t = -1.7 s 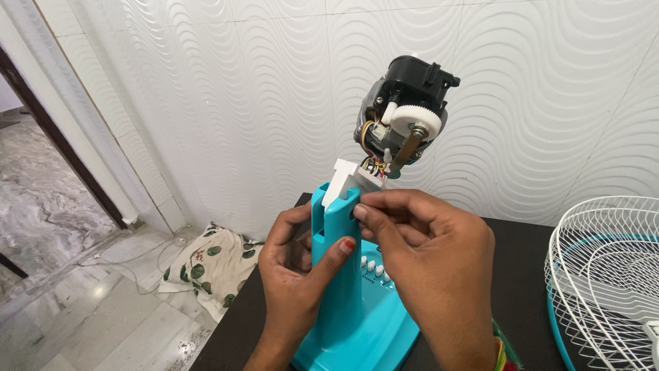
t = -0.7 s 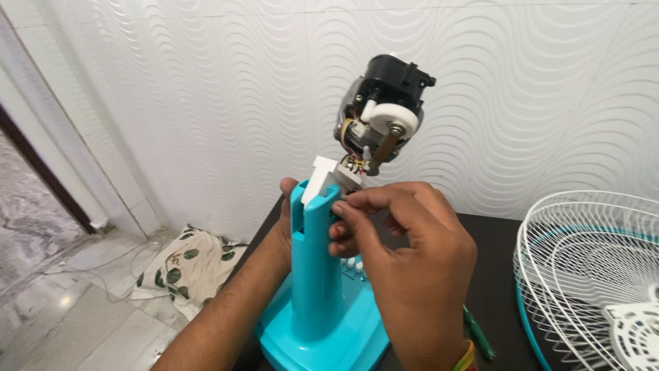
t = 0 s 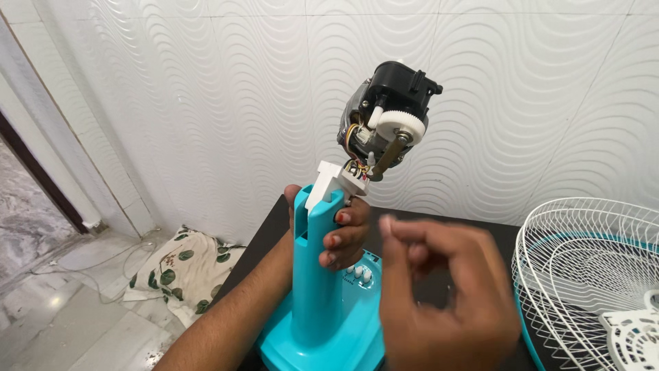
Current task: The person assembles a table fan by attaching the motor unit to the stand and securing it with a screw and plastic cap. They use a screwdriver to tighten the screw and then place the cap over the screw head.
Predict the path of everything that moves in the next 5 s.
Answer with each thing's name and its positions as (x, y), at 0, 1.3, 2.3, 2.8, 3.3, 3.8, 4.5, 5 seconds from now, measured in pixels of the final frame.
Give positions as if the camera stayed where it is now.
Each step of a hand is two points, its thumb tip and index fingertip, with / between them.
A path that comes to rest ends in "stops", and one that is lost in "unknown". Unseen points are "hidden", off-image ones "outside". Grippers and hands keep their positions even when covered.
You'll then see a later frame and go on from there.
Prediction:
turquoise fan stand with motor: (317, 270) (320, 287) (313, 296) (313, 300) (310, 302) (313, 304) (355, 313) (399, 321)
green screwdriver: hidden (479, 340) (479, 340) (467, 305) (504, 304) (480, 340) (460, 295) (474, 307)
bundled white power cord: hidden outside outside outside outside (467, 370) (431, 299) (453, 342)
left hand: (285, 189)/(333, 218) (279, 219)/(350, 218) (266, 236)/(330, 219) (268, 223)/(334, 216) (266, 228)/(329, 218) (275, 228)/(343, 230) (332, 251)/(391, 234) (402, 252)/(412, 231)
right hand: (382, 242)/(400, 228) (315, 335)/(358, 257) (312, 357)/(332, 295) (452, 321)/(469, 294) (504, 324)/(507, 308) (451, 342)/(490, 330) (439, 297)/(458, 284) (470, 323)/(491, 281)

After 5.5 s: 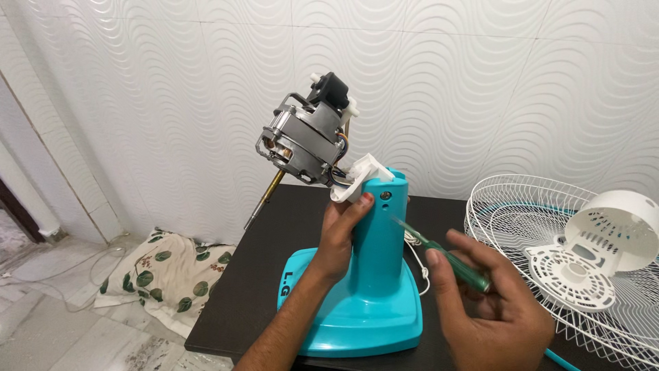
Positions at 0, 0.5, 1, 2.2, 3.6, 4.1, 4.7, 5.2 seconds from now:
green screwdriver: (445, 258) (431, 243) (427, 243) (421, 233) (440, 232) (442, 232) stops
left hand: (367, 201)/(390, 189) (374, 199)/(384, 192) (372, 198)/(383, 188) (376, 181)/(401, 186) (387, 189)/(393, 191) (383, 182)/(381, 175) (363, 218)/(361, 220) (364, 187)/(361, 174)
right hand: (439, 261)/(454, 239) (421, 251)/(439, 230) (420, 253)/(433, 232) (419, 249)/(416, 237) (445, 248)/(474, 239) (439, 253)/(468, 248) (453, 244)/(480, 242) (451, 247)/(474, 246)

